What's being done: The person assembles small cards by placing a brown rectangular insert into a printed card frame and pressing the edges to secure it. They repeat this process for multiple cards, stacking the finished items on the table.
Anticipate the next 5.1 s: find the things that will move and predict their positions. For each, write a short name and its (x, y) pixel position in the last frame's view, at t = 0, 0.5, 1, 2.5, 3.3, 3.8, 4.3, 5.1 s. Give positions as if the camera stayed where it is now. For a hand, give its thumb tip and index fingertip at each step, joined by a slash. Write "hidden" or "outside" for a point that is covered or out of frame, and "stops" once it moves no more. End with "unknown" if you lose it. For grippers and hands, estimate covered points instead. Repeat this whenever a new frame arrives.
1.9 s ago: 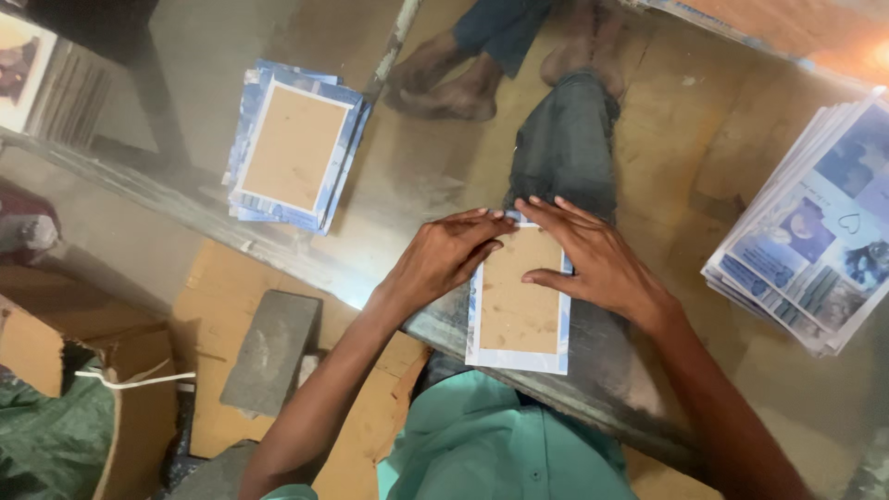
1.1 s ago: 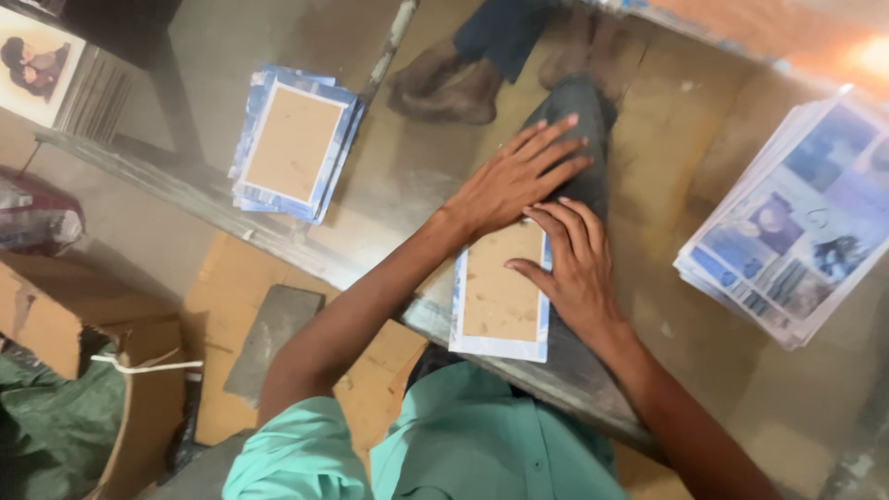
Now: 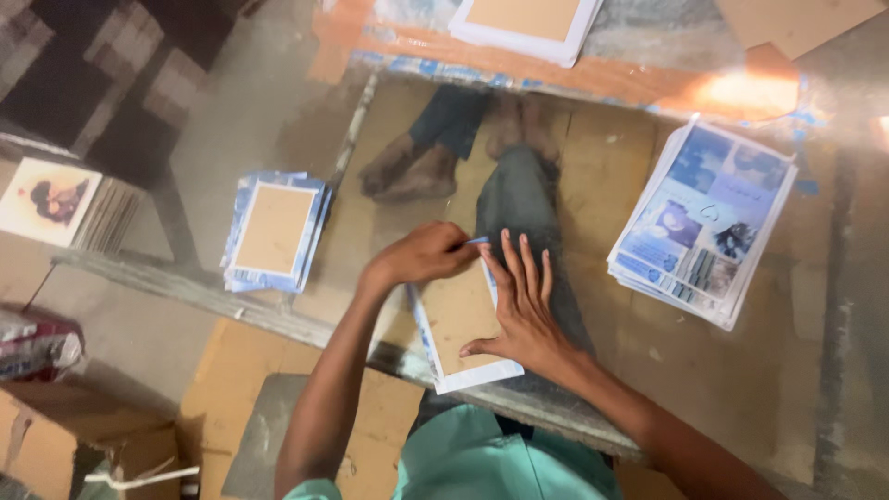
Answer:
blue printed card with brown insert: (465, 317) (511, 266) (495, 308) (471, 300) (470, 302) (471, 304) (459, 309) (471, 313)
left hand: (476, 241)/(451, 246) (450, 273)/(453, 303) (432, 245)/(454, 263) (451, 237)/(455, 235) (458, 294)/(462, 271) (510, 229)/(531, 199) (564, 219)/(580, 190) (470, 249)/(458, 215)
right hand: (461, 355)/(492, 252) (526, 252)/(519, 236) (533, 237)/(521, 251) (506, 260)/(507, 226) (481, 307)/(468, 240) (483, 307)/(493, 252) (476, 305)/(528, 228) (471, 371)/(479, 275)

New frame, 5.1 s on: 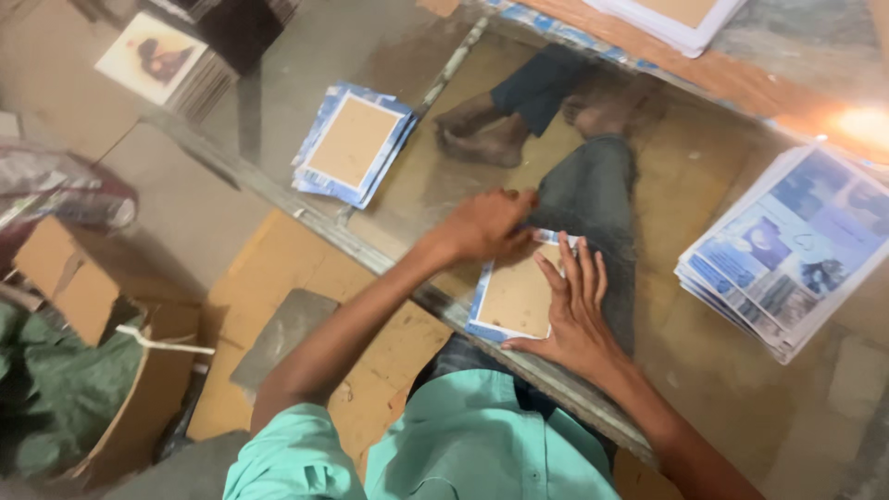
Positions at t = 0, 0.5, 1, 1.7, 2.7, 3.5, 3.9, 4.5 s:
blue printed card with brown insert: (522, 290) (369, 119) (357, 125) (345, 130) (337, 141) stops
blue printed card with brown insert: (795, 247) (795, 247) (795, 247) (795, 247) (777, 241) (574, 324) (531, 331) (496, 289)
left hand: (535, 232)/(531, 197) (435, 161)/(448, 145) (324, 151)/(314, 124) (362, 192)/(339, 141) (428, 235)/(434, 214) (509, 328)/(582, 294) (509, 315)/(562, 292) (462, 272)/(498, 252)
right hand: (505, 348)/(543, 254) (535, 315)/(605, 262) unknown

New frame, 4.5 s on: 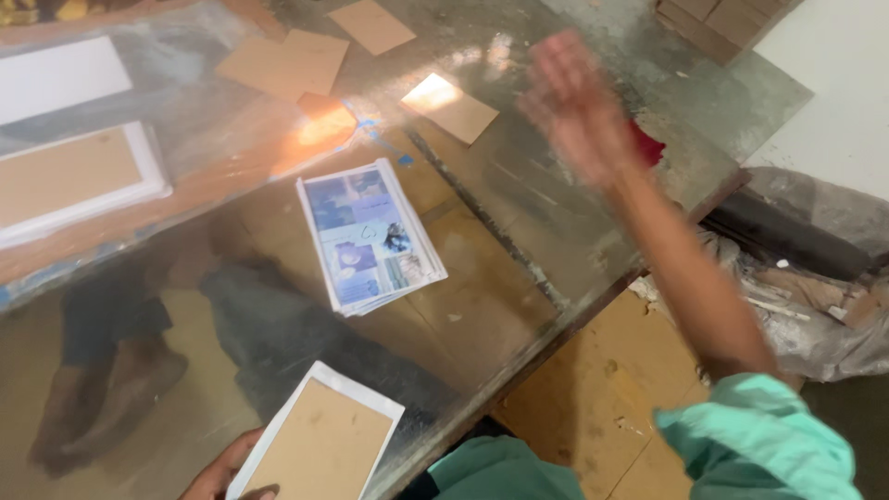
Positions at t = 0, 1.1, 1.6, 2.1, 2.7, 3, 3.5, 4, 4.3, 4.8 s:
blue printed card with brown insert: (320, 444) (292, 495) (297, 492) outside (259, 436) (238, 439) (213, 413) (223, 428) (224, 449) (221, 453)
left hand: (277, 482)/(283, 426) (286, 485)/(292, 415) (310, 458)/(318, 388) outside/(288, 465) (252, 436)/(257, 401) (258, 441)/(239, 409) (263, 428)/(244, 397) (271, 435)/(251, 408) (280, 444)/(201, 447) (242, 336)/(191, 311)

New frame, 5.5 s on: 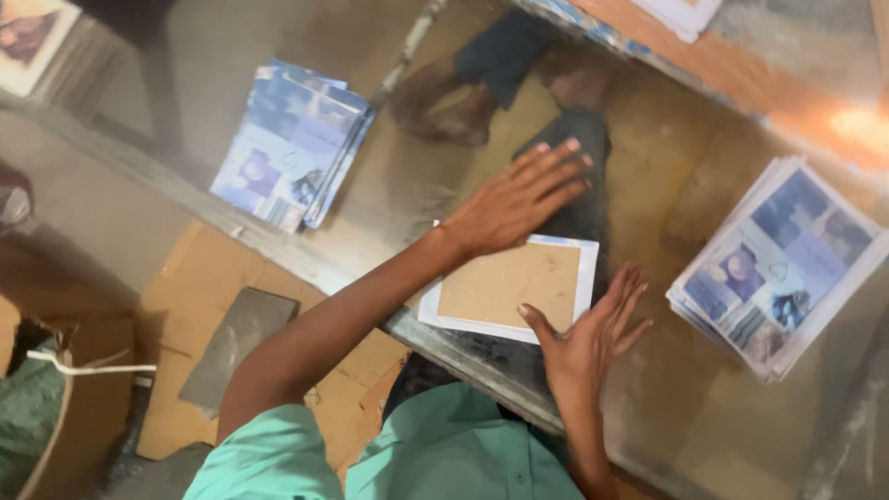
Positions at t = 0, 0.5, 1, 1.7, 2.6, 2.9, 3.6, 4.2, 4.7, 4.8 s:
blue printed card with brown insert: (508, 283) (511, 282) (555, 284) (513, 366) (513, 290) (510, 288) (494, 291) (502, 301) (523, 300) (523, 305)
left hand: (541, 206)/(581, 174) (520, 215)/(509, 185) (466, 300)/(487, 228) (481, 352)/(536, 318) (483, 278)/(512, 246) (495, 281)/(514, 262) (528, 296)/(529, 246) (510, 257)/(492, 232) (481, 235)/(507, 244) (483, 238)/(506, 253)
right hand: (518, 308)/(631, 267) (508, 316)/(617, 272) (597, 357)/(605, 317) (584, 357)/(605, 277) (557, 288)/(568, 253) (532, 295)/(554, 247) (513, 317)/(570, 253) (486, 341)/(568, 278) (582, 253)/(563, 243) (587, 235)/(561, 241)

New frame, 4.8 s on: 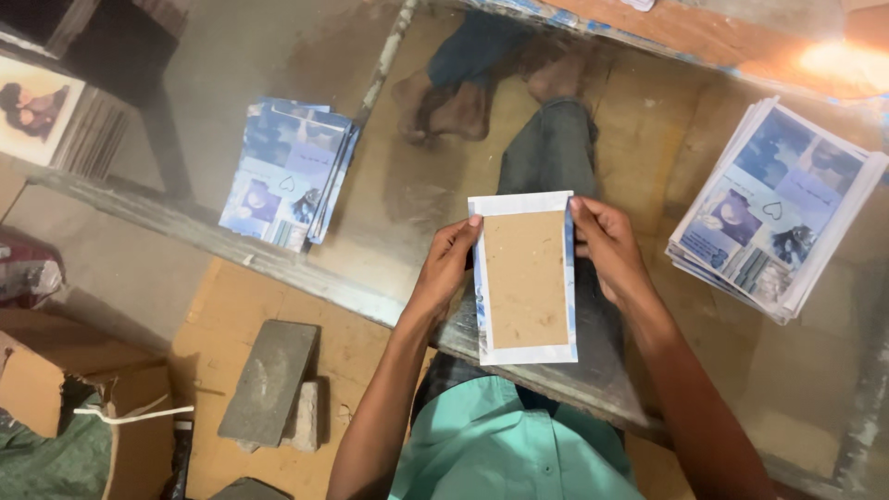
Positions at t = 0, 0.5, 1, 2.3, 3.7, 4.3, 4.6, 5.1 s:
blue printed card with brown insert: (524, 279) (523, 278) (525, 281) (513, 286) (498, 289) (545, 277) (541, 283) (540, 288)
left hand: (475, 218)/(501, 232) (474, 208)/(491, 211) (490, 212)/(495, 207) (477, 94)/(485, 70) (529, 204)/(485, 220) (509, 214)/(529, 227) (499, 211)/(519, 235) (509, 215)/(521, 232)
right hand: (576, 203)/(554, 214) (572, 203)/(563, 208) (569, 212)/(562, 211) (521, 279)/(519, 229) (509, 322)/(549, 250) (598, 217)/(573, 218) (603, 213)/(575, 216) (593, 216)/(576, 226)

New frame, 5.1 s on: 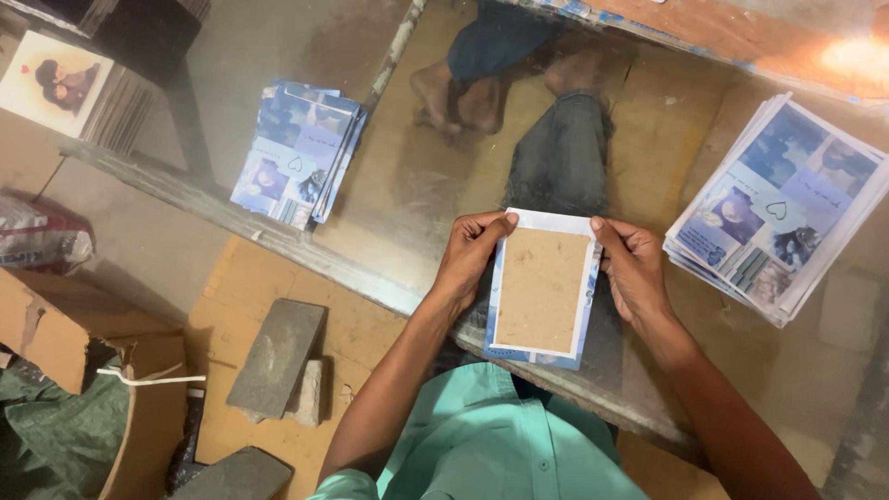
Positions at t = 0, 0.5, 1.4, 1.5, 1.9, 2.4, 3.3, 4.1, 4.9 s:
blue printed card with brown insert: (542, 289) (537, 293) (534, 291) (534, 291) (536, 297) (535, 310) (412, 91) (299, 168) (299, 168)
left hand: (514, 216)/(525, 233) (498, 226)/(511, 220) (516, 280)/(522, 257) (514, 260)/(511, 249) (561, 124)/(564, 88) (565, 103)/(558, 80) (307, 130)/(288, 96) (410, 275)/(411, 268) (394, 256)/(403, 264)
right hand: (598, 222)/(581, 231) (581, 242)/(576, 230) (544, 300)/(539, 227) (542, 299)/(540, 233) (546, 299)/(545, 252) (538, 305)/(603, 227) (544, 299)/(589, 241) (635, 250)/(667, 218) (683, 228)/(704, 226)

